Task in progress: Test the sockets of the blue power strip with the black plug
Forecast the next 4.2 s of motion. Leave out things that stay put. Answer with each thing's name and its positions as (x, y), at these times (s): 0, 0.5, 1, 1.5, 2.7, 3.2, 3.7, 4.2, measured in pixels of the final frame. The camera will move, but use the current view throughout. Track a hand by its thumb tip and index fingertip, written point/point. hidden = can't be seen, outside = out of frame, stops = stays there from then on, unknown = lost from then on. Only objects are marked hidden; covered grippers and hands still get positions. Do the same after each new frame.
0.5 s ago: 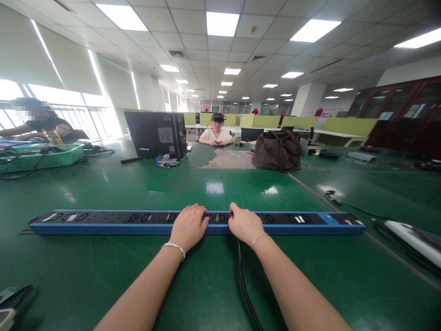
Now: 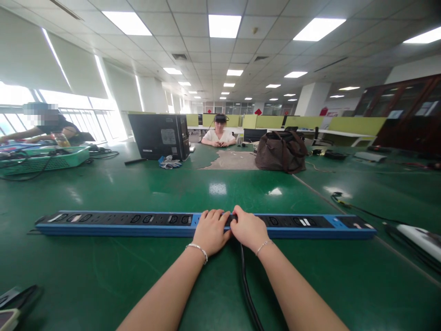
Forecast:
black plug with cord: (234, 218) (236, 218) (237, 218) (236, 219) (238, 217) (238, 217) (238, 218) (260, 186)
right hand: (236, 220)/(234, 217) (235, 220)/(232, 217) (235, 219)/(232, 216) (236, 223)/(237, 214) (232, 217)/(234, 216) (235, 219)/(233, 216) (235, 218)/(233, 216) (261, 188)/(260, 185)

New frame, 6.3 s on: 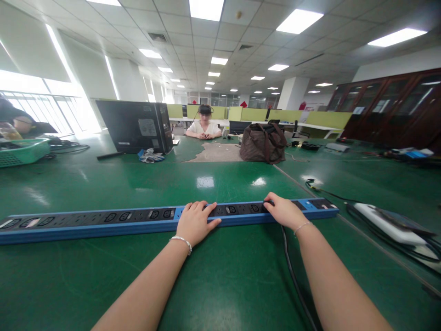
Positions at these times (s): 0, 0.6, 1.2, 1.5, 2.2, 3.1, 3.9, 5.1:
black plug with cord: (269, 203) (270, 204) (268, 205) (270, 206) (273, 202) (304, 202) stops
right hand: (267, 203)/(266, 204) (267, 204)/(266, 205) (266, 203)/(264, 205) (267, 204)/(265, 204) (270, 200)/(270, 199) (307, 198)/(305, 200) (300, 197)/(300, 200) (298, 201)/(299, 202)

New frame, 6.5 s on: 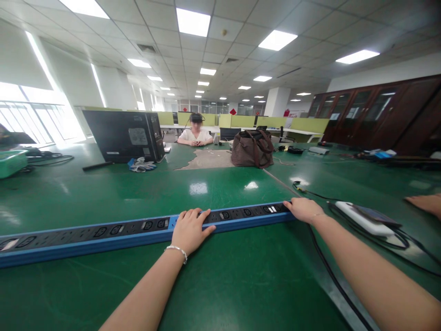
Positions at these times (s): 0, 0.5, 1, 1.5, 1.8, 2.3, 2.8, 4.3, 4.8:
black plug with cord: (290, 204) (290, 203) (296, 203) (304, 201) (299, 202) stops
right hand: (284, 202)/(292, 209) (284, 202)/(291, 208) (294, 199)/(296, 205) (303, 195)/(307, 203) (298, 198)/(300, 202) (294, 200)/(297, 204) (294, 200)/(297, 204) (294, 203)/(302, 206) (298, 205)/(305, 207)

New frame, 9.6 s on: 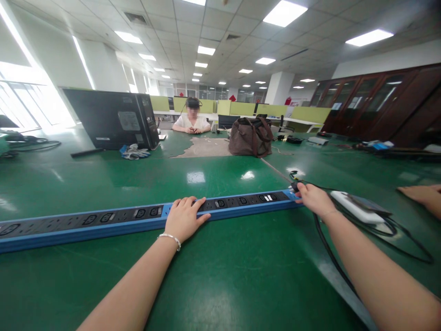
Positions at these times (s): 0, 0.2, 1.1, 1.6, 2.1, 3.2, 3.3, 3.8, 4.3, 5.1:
black plug with cord: (296, 188) (288, 187) (260, 196) (256, 196) (256, 197) (255, 195) (256, 195) (256, 195) (256, 196) (274, 173)
right hand: (297, 184)/(295, 195) (290, 185)/(291, 194) (258, 193)/(257, 194) (254, 195)/(255, 196) (255, 195)/(255, 196) (254, 195)/(254, 197) (254, 195)/(254, 197) (255, 196)/(254, 197) (254, 195)/(254, 196) (273, 173)/(270, 172)

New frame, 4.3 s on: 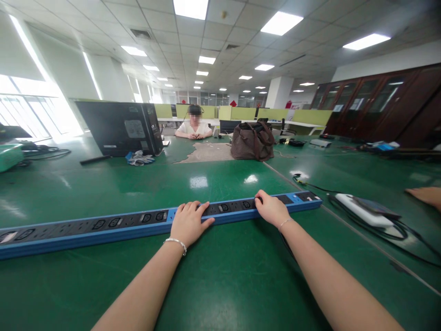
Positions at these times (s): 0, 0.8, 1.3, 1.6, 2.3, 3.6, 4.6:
black plug with cord: (259, 200) (276, 177) (248, 194) (225, 202) (213, 204) (211, 206) (215, 207)
left hand: (212, 218)/(209, 204) (213, 218)/(208, 204) (213, 218)/(208, 205) (213, 219)/(204, 209) (211, 219)/(203, 210) (210, 219)/(204, 210) (217, 202)/(213, 203)
right hand: (257, 199)/(256, 200) (275, 176)/(272, 175) (250, 193)/(247, 193) (227, 197)/(226, 199) (213, 202)/(214, 202) (212, 205)/(212, 204) (235, 207)/(229, 201)

